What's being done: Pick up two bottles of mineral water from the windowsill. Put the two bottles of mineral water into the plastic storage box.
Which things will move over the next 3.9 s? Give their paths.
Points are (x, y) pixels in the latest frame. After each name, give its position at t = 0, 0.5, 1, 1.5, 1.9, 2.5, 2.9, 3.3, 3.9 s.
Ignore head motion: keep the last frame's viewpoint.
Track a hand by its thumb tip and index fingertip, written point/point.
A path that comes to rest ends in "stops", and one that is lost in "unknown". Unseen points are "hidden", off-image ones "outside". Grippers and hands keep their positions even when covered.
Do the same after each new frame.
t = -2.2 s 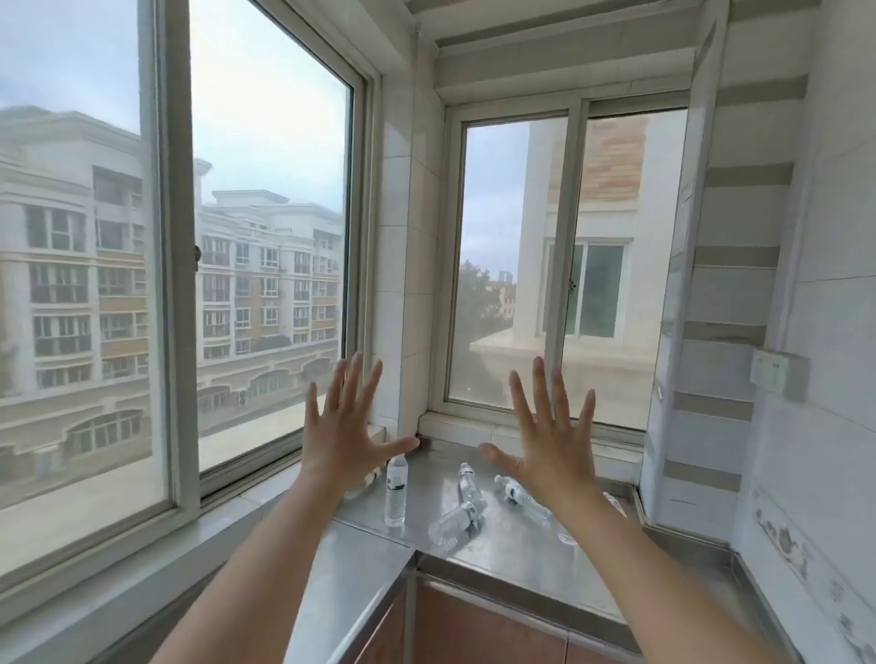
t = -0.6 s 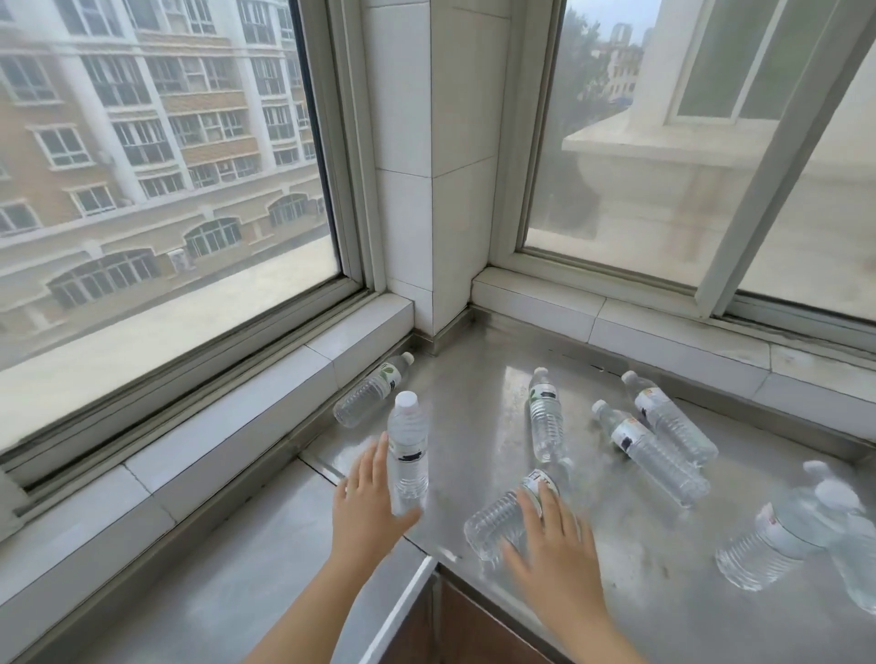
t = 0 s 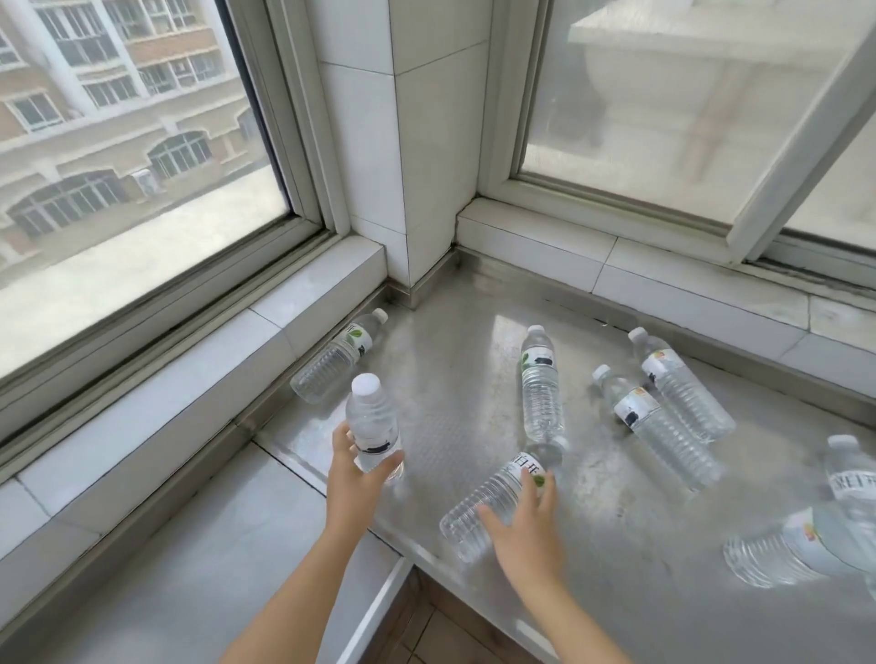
clear water bottle with white cap: (374, 431) (368, 429) (383, 432) (461, 511) outside hidden hidden hidden hidden
clear water bottle with white cap: (498, 498) (502, 496) (520, 499) (635, 613) hidden hidden hidden hidden hidden
left hand: (400, 457)/(363, 424) (394, 440)/(361, 420) (405, 454)/(378, 410) (485, 573)/(458, 450) outside unknown
right hand: (481, 500)/(526, 463) (470, 487)/(549, 471) (492, 505)/(560, 462) (575, 630)/(728, 569) unknown

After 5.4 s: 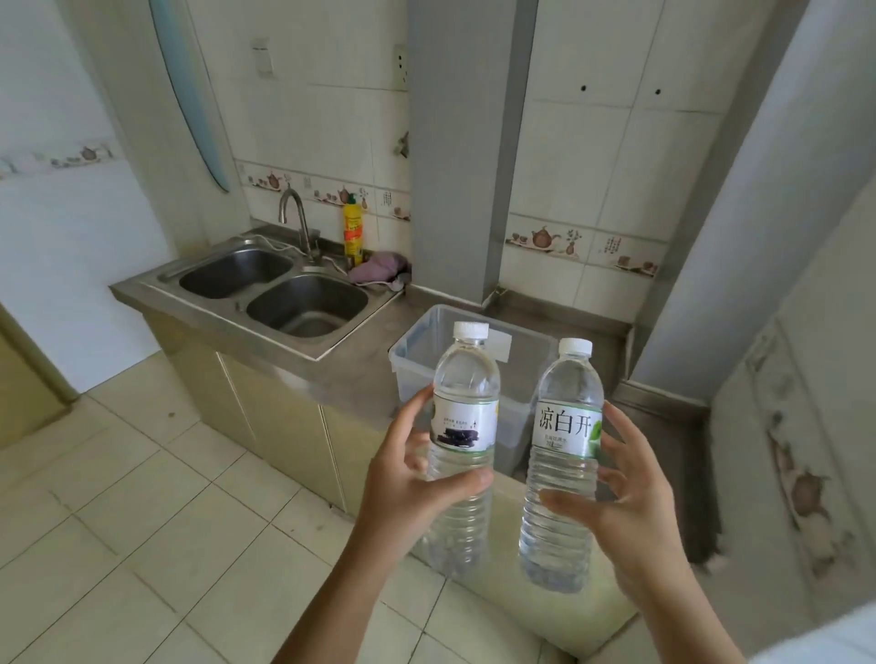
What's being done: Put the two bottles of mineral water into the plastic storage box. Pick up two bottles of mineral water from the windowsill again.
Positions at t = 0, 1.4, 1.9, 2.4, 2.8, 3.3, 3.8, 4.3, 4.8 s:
clear water bottle with white cap: (461, 449) (509, 353) (509, 357) (507, 344) (507, 344) hidden hidden hidden hidden
clear water bottle with white cap: (563, 465) (535, 336) (537, 334) (536, 338) (536, 338) hidden hidden hidden hidden
left hand: (492, 483)/(442, 392) (512, 349)/(505, 311) (518, 349)/(505, 314) (529, 336)/(532, 302) (581, 388)/(603, 359) outside unknown
right hand: (541, 509)/(592, 412) (521, 346)/(553, 326) (530, 346)/(557, 327) (585, 344)/(602, 346) (622, 424)/(658, 429) outside unknown

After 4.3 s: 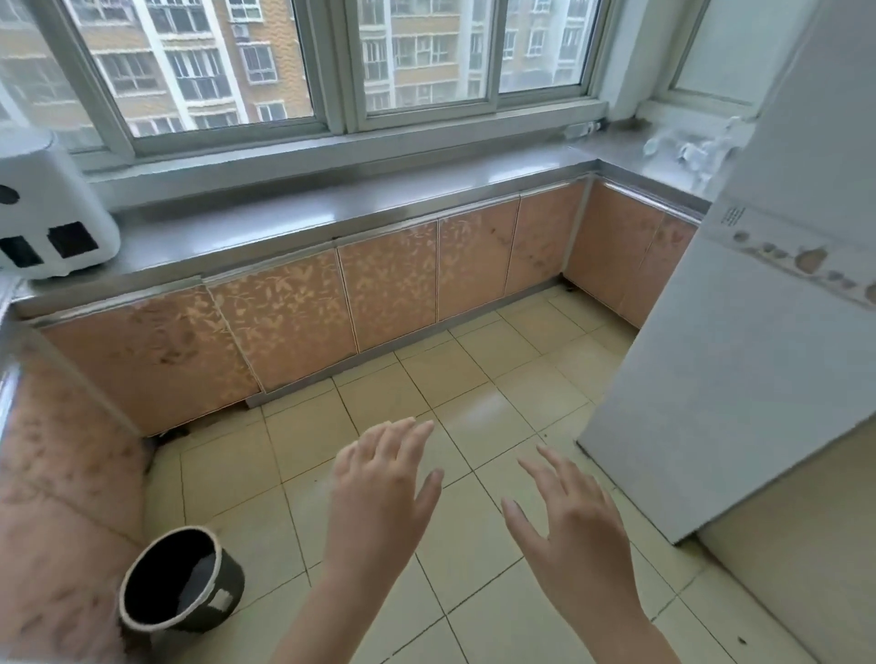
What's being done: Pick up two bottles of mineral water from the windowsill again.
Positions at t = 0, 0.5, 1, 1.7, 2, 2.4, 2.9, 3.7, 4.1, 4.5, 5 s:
clear water bottle with white cap: (714, 153) (714, 153) (714, 153) (714, 153) (714, 153) (714, 153) (714, 153) (723, 151) (722, 151) (713, 135) (697, 126)
left hand: (437, 471)/(425, 432) (512, 294)/(503, 282) (515, 212)/(509, 209) (566, 161)/(567, 150) (594, 146)/(594, 135) (620, 137)/(620, 129) (661, 129)/(663, 122) (693, 139)/(688, 143) (688, 140)/(686, 139) (665, 142)/(662, 134) (666, 138)/(659, 132)
right hand: (511, 503)/(520, 468) (554, 309)/(559, 301) (546, 214)/(552, 214) (593, 148)/(601, 153) (622, 131)/(627, 136) (646, 124)/(652, 131) (687, 120)/(694, 128) (712, 153)/(732, 144) (712, 150)/(730, 144) (704, 130)/(724, 129) (689, 122)/(706, 121)

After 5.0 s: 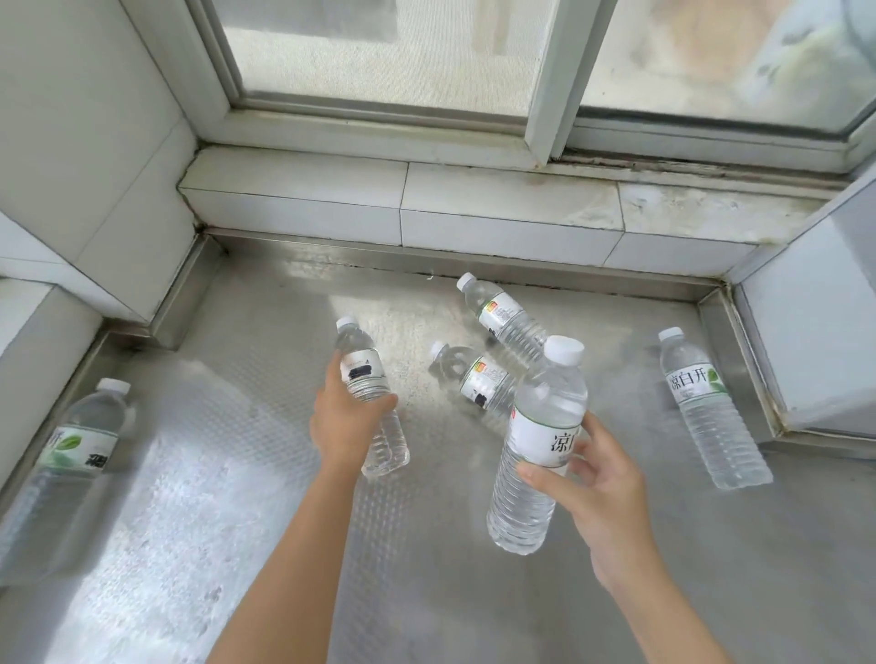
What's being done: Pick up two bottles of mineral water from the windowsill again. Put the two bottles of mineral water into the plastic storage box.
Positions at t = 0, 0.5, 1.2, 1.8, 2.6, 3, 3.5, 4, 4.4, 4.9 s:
clear water bottle with white cap: (538, 446) (603, 500) outside hidden hidden hidden hidden hidden hidden hidden
clear water bottle with white cap: (370, 397) (446, 403) outside hidden hidden hidden hidden hidden hidden hidden
left hand: (398, 394)/(348, 351) (473, 431)/(426, 341) outside unknown
right hand: (520, 478)/(551, 405) (578, 534)/(632, 451) outside unknown

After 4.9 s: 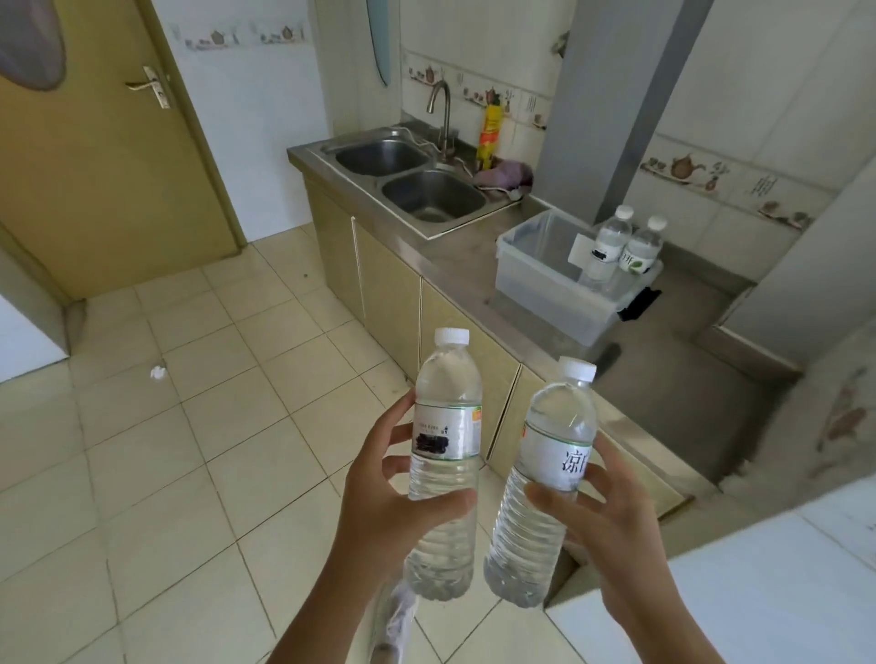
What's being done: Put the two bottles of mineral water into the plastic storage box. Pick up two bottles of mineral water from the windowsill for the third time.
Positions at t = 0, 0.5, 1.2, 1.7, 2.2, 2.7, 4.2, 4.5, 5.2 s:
clear water bottle with white cap: (543, 483) (558, 288) (637, 223) (639, 246) (629, 272) (627, 271) hidden hidden hidden
clear water bottle with white cap: (445, 464) (496, 251) (607, 199) (606, 238) (599, 254) (597, 248) hidden hidden hidden
left hand: (476, 504)/(422, 394) (509, 275)/(495, 213) (609, 221)/(605, 176) (610, 259)/(604, 226) (603, 276)/(600, 241) (606, 264)/(603, 241) (569, 463)/(622, 464) (539, 654)/outside unknown
right hand: (523, 500)/(565, 425) (544, 287)/(578, 267) (615, 229)/(660, 211) (608, 255)/(651, 239) (605, 278)/(647, 267) (602, 275)/(645, 264) (557, 476)/(585, 527) outside unknown

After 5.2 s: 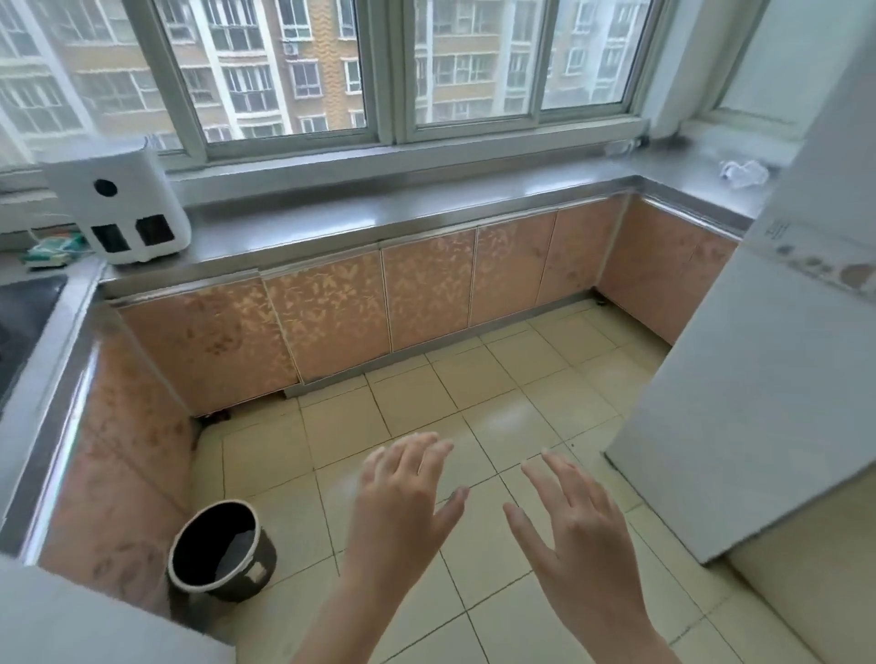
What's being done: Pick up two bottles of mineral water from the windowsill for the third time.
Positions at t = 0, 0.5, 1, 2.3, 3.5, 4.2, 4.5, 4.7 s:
clear water bottle with white cap: (735, 174) (735, 174) (735, 174) (735, 174) (735, 174) (740, 175) (742, 162) (743, 152)
clear water bottle with white cap: (754, 171) (754, 171) (754, 171) (754, 171) (754, 171) (754, 169) (757, 169) (763, 156)
left hand: (463, 492)/(446, 452) (525, 326)/(516, 311) (560, 238)/(555, 229) (663, 157)/(660, 158) (745, 162)/(732, 157) (753, 166)/(736, 158) (754, 156)/(744, 143) (755, 148)/(747, 132)
right hand: (514, 511)/(523, 474) (552, 329)/(558, 321) (582, 233)/(586, 232) (680, 153)/(683, 157) (750, 158)/(757, 159) (750, 169)/(759, 165) (751, 168)/(763, 164) (756, 155)/(771, 152)

